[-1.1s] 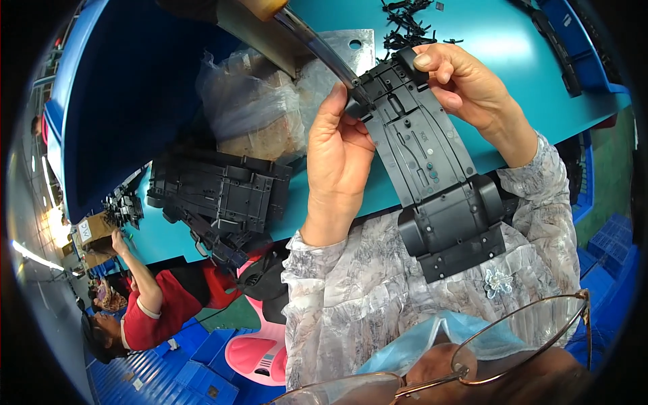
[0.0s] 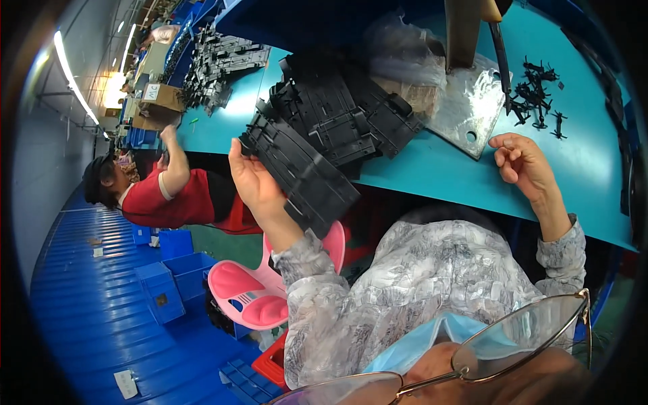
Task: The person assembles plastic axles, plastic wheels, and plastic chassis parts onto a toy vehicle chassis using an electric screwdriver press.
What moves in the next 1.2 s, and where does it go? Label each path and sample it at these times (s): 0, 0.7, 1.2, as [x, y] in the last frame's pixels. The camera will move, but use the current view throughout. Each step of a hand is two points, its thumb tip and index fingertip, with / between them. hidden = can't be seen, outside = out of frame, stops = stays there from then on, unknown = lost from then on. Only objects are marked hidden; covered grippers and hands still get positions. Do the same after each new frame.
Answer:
black toy vehicle chassis with wheels: [299, 172] [300, 123] [311, 127]
left hand: [236, 139]/[243, 130] [260, 77]/[261, 76] [272, 80]/[274, 77]
right hand: [508, 140]/[496, 144] [525, 145]/[515, 145] [567, 134]/[569, 126]

